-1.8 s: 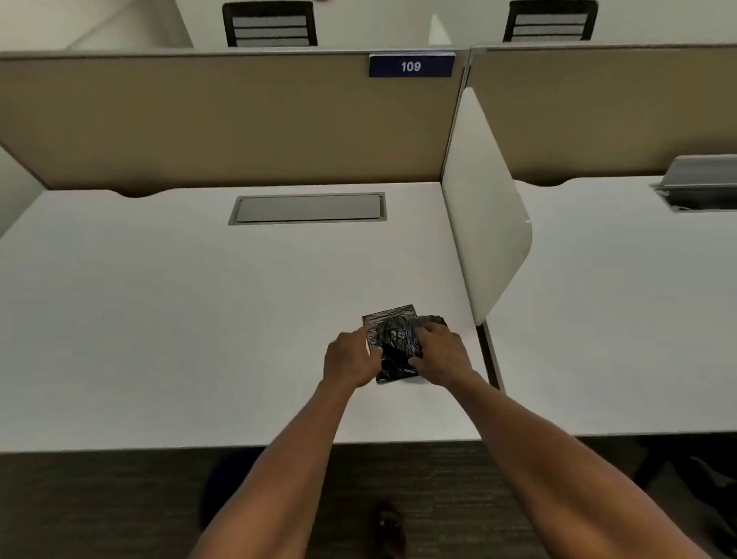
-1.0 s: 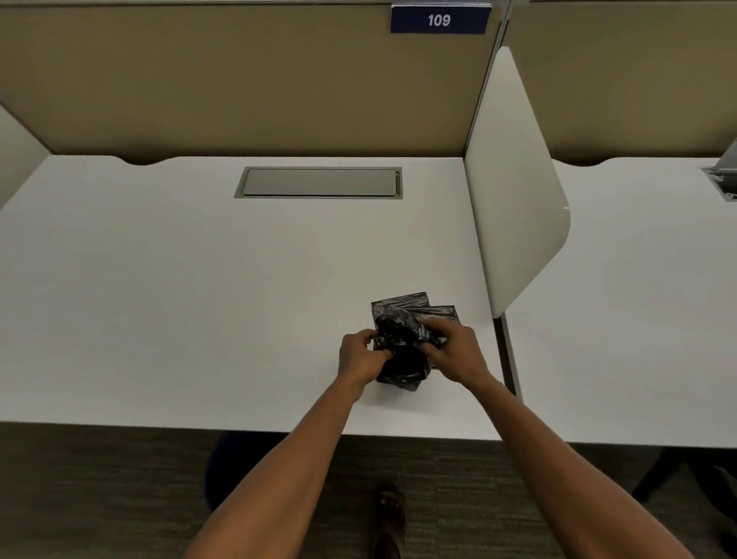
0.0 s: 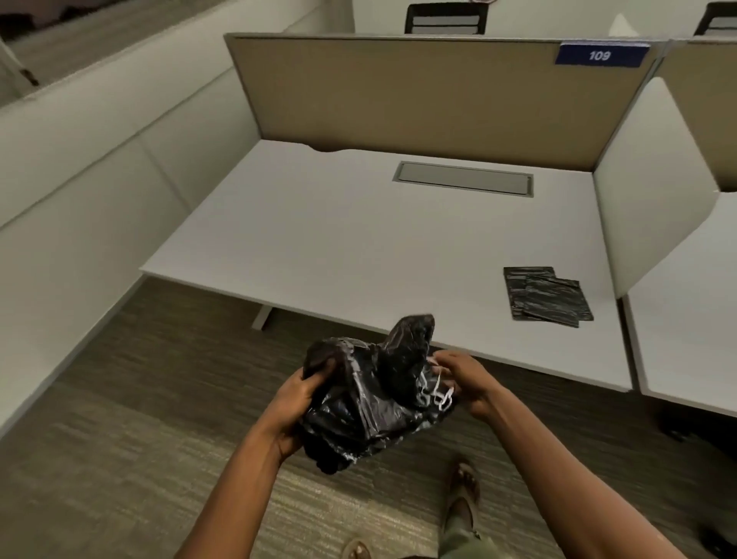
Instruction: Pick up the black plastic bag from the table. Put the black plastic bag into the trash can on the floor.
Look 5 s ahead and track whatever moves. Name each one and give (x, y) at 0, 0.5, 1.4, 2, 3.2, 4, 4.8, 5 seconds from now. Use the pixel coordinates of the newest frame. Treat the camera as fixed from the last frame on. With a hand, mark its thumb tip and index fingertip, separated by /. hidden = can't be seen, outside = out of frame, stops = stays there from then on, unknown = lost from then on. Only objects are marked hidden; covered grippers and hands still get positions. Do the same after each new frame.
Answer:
black plastic bag: (374, 394) (331, 466) (327, 416) (343, 385) (356, 375) (370, 410) (356, 384) (364, 392)
left hand: (339, 366)/(350, 365) (307, 423)/(321, 403) (280, 411)/(249, 398) (312, 401)/(313, 394) (307, 370)/(315, 376) (328, 411)/(327, 405) (334, 395)/(328, 387) (333, 403)/(334, 402)
right hand: (430, 362)/(428, 367) (322, 439)/(333, 425) (373, 374)/(368, 372) (400, 367)/(394, 368) (402, 346)/(403, 354) (409, 383)/(407, 384) (368, 369)/(368, 364) (370, 362)/(365, 355)

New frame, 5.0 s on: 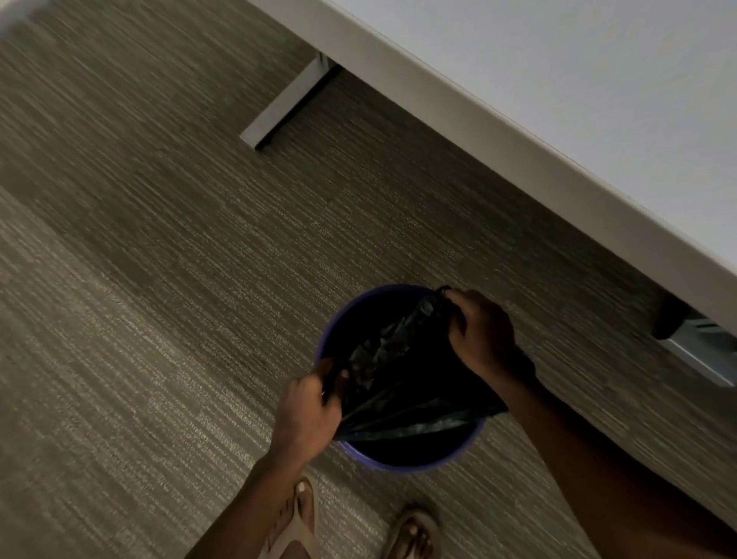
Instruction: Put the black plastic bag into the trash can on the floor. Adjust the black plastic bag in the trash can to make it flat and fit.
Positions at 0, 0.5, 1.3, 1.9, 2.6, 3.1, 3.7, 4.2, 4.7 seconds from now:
black plastic bag: (415, 375) (389, 341) (399, 358) (399, 366) (404, 379) (402, 379) (401, 377) stops
left hand: (340, 372)/(341, 365) (301, 327)/(314, 327) (337, 397)/(331, 364) (328, 447)/(303, 389) (365, 505)/(386, 469) (323, 404)/(317, 391) (397, 400)/(407, 364) (361, 404)/(358, 372) (413, 450)/(393, 434)
right hand: (453, 313)/(443, 290) (418, 277)/(425, 285) (471, 396)/(495, 357) (494, 419)/(506, 404) (477, 477)/(480, 465) (511, 424)/(501, 412) (438, 405)/(466, 364) (422, 454)/(428, 420) (405, 367)/(381, 343)

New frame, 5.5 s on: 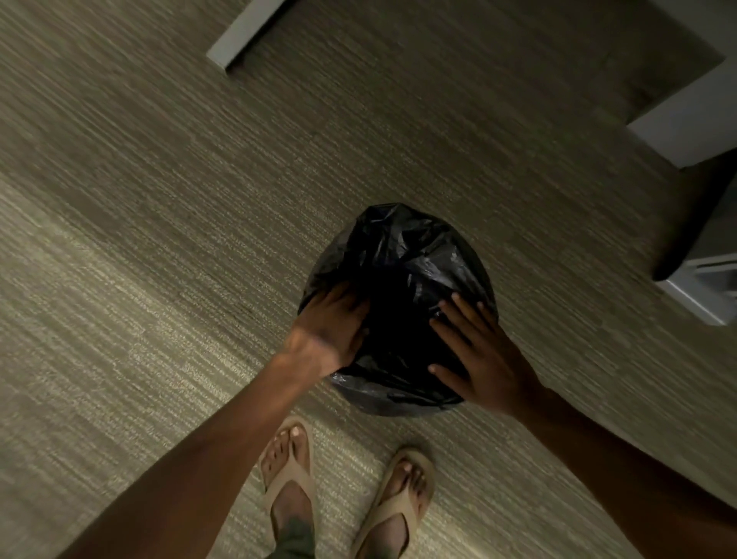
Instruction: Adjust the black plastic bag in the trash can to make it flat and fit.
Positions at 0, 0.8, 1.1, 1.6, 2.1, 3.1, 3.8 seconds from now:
black plastic bag: (398, 309) (396, 310) (398, 309) (399, 313) (401, 314) (400, 314) (288, 185)
round blue trash can: (398, 311) (398, 311) (398, 311) (399, 315) (401, 317) (400, 316) (288, 187)
left hand: (364, 328)/(371, 294) (284, 310)/(307, 317) (301, 233)/(320, 238) (273, 261)/(291, 265) (351, 375)/(312, 332) (310, 353)/(309, 336) (215, 248)/(207, 229)
right hand: (432, 361)/(437, 318) (508, 339)/(478, 340) (493, 249)/(476, 248) (503, 263)/(495, 268) (459, 360)/(480, 337) (477, 350)/(469, 345) (374, 212)/(372, 212)

